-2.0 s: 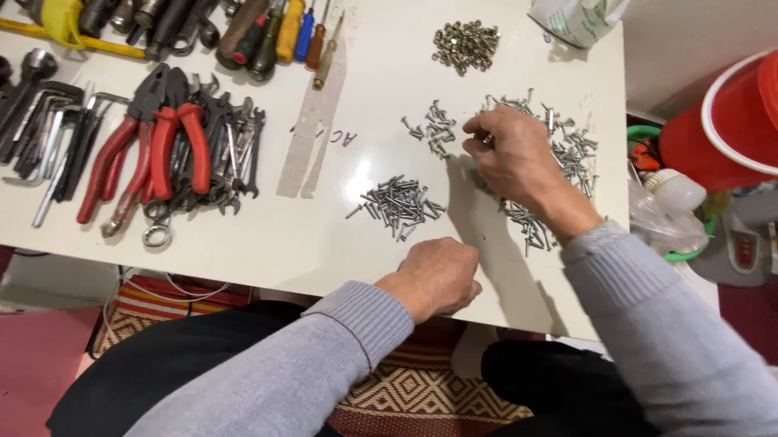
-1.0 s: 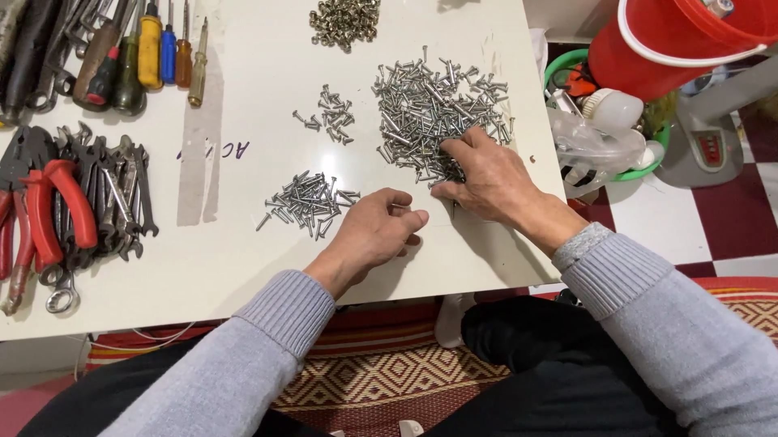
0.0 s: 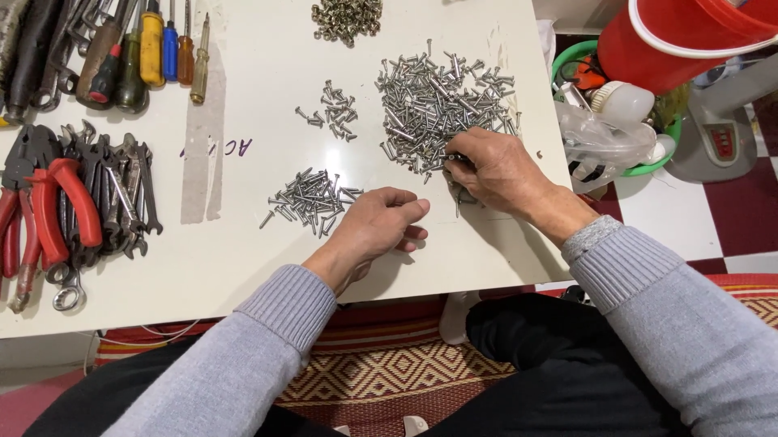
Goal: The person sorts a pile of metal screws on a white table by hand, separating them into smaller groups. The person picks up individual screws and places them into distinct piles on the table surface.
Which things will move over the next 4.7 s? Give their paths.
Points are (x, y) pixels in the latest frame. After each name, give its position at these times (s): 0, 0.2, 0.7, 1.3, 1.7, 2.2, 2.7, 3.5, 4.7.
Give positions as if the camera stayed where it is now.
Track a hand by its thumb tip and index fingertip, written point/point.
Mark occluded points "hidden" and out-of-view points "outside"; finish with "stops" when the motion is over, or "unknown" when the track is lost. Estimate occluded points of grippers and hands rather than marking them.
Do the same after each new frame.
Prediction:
small bunch of silver screws: hidden (458, 148) (405, 192) (403, 203) (397, 205) (385, 209) hidden hidden hidden
left hand: (429, 205)/(412, 207) (407, 180)/(408, 200) (382, 157)/(432, 184) (391, 168)/(424, 181) (385, 165)/(422, 178) (386, 175)/(415, 184) (383, 184)/(404, 195) (295, 180)/(305, 175) (355, 165)/(357, 158)
right hand: (454, 160)/(446, 154) (460, 151)/(454, 146) (411, 189)/(412, 176) (418, 192)/(411, 183) (411, 212)/(406, 188) (397, 216)/(387, 201) (408, 156)/(397, 149) (354, 121)/(350, 113) (428, 146)/(417, 144)

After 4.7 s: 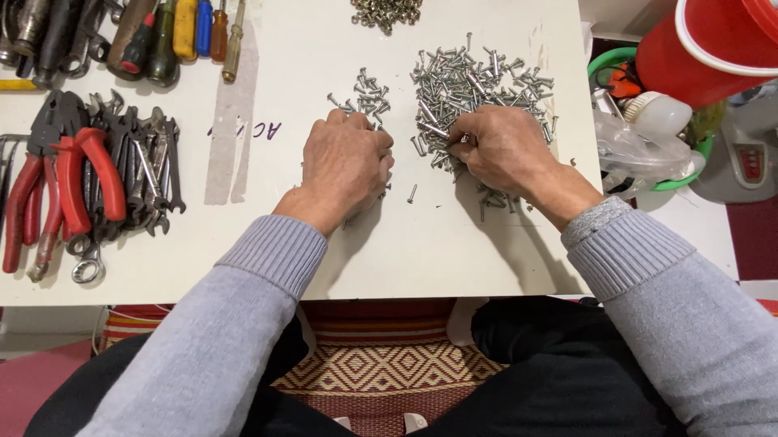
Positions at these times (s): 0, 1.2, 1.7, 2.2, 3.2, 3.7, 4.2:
left hand: (384, 158)/(386, 150) (406, 200)/(406, 200) (405, 207)/(406, 206) stops
right hand: (461, 144)/(449, 141) (450, 165)/(449, 164) (468, 147)/(463, 145) (456, 162)/(441, 157) (456, 155)/(447, 153) (460, 149)/(454, 150) (469, 141)/(461, 141)

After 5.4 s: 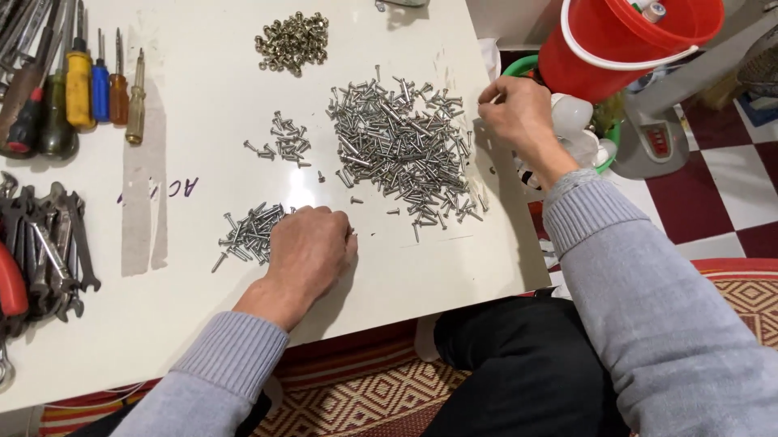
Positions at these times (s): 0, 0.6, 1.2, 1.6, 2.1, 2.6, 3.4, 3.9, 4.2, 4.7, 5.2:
short silver screw: (321, 177) (321, 177) (321, 177) (321, 177) (321, 177) (321, 177) (321, 177) (321, 177) (321, 177) (321, 177) (304, 169)
thin silver screw: hidden hidden (362, 233) (347, 232) (343, 224) (352, 221) hidden hidden hidden hidden hidden
thin silver screw: hidden hidden hidden hidden hidden (358, 222) (339, 227) hidden hidden hidden hidden
left hand: (348, 234)/(331, 249) (356, 236)/(337, 243) (358, 236)/(365, 225) (341, 235)/(350, 221) (337, 231)/(346, 219) (347, 227)/(352, 220) (277, 234)/(280, 223) (350, 246)/(342, 239) (347, 251)/(343, 248) (352, 284)/(355, 285) (361, 402)/(361, 415)
right hand: (487, 111)/(479, 107) (500, 109)/(497, 102) (411, 215)/(399, 210) (394, 208)/(390, 211) (384, 207)/(372, 189) (362, 219)/(356, 209) (373, 215)/(366, 209) (377, 194)/(370, 191) (357, 199)/(357, 195) (345, 197)/(354, 191) (342, 168)/(334, 172)

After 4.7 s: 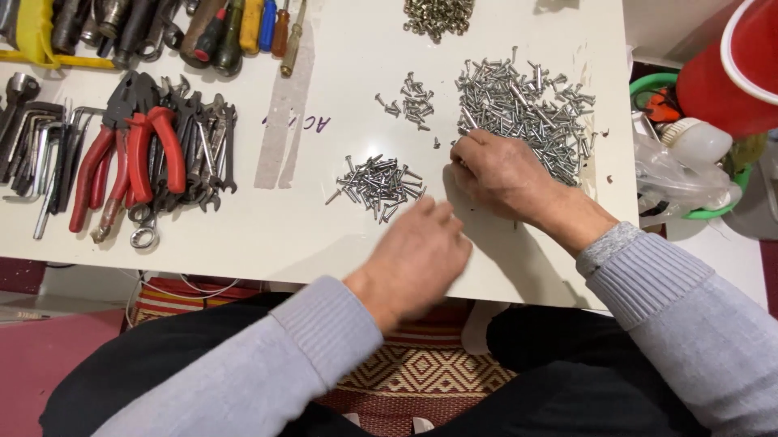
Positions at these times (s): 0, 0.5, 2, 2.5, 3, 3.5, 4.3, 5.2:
short silver screw: (436, 143) (424, 133) hidden hidden hidden hidden hidden hidden
left hand: (453, 248)/(454, 250) (438, 357)/(434, 369) (469, 257)/(468, 255) (475, 259)/(470, 258) (478, 264)/(472, 260) (472, 267)/(471, 263) (472, 271)/(470, 265) (480, 262)/(476, 263)
right hand: (456, 168)/(467, 164) (459, 140)/(451, 142) (510, 169)/(505, 149) (512, 162)/(509, 155) (510, 160)/(506, 158) (528, 153)/(522, 144) (529, 159)/(516, 152) (519, 156)/(511, 152)

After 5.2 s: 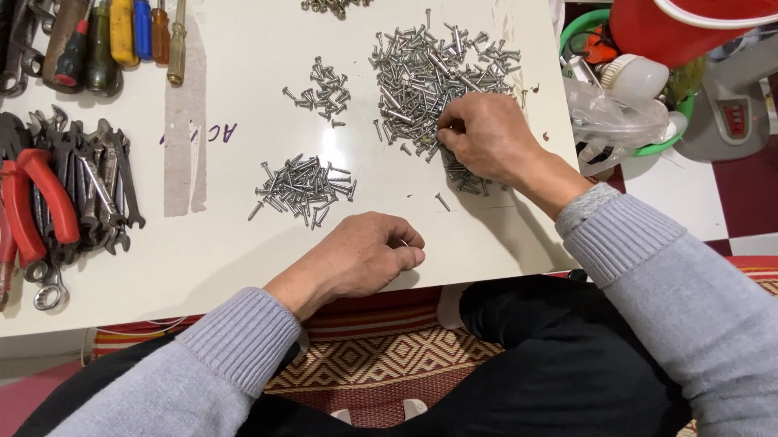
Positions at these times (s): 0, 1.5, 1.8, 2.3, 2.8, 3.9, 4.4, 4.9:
thin silver screw: (442, 202) (442, 202) (442, 202) (447, 189) (452, 176) hidden hidden hidden
silver screw: hidden (465, 186) (456, 180) (469, 161) (456, 169) hidden hidden hidden
left hand: (416, 251)/(416, 251) (423, 238)/(426, 236) (436, 204)/(444, 192) (433, 196)/(433, 197) (444, 174)/(442, 166) (365, 195)/(378, 171) (292, 186)/(309, 160) (283, 187)/(298, 170)
right hand: (447, 128)/(439, 125) (464, 190)/(452, 185) (457, 188)/(443, 177) (473, 160)/(467, 155) (454, 167)/(453, 163) (489, 182)/(490, 166) (470, 198)/(468, 187) (465, 197)/(472, 191)

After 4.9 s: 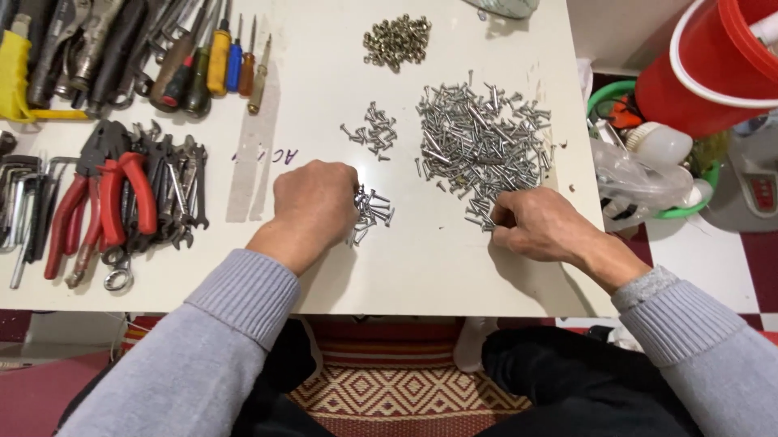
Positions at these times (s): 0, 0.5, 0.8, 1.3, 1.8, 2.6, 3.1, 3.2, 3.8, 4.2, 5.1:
silver screw: hidden hidden hidden (485, 220) (461, 214) (374, 201) hidden hidden hidden hidden hidden
left hand: (333, 206)/(346, 193) (329, 208)/(345, 193) (351, 202)/(351, 186) (394, 201)/(393, 198) (464, 213)/(455, 211) (366, 202)/(367, 202) (321, 201)/(326, 199) (318, 202)/(326, 197) (350, 195)/(341, 185) (360, 198)/(348, 185) (445, 182)/(451, 200)
right hand: (493, 234)/(498, 229) (489, 233)/(491, 228) (485, 233)/(495, 228) (492, 223)/(495, 227) (464, 224)/(466, 224) (475, 221)/(475, 192) (483, 220)/(479, 194) (485, 217)/(483, 198) (480, 216)/(477, 197) (485, 210)/(478, 195) (469, 204)/(463, 193)

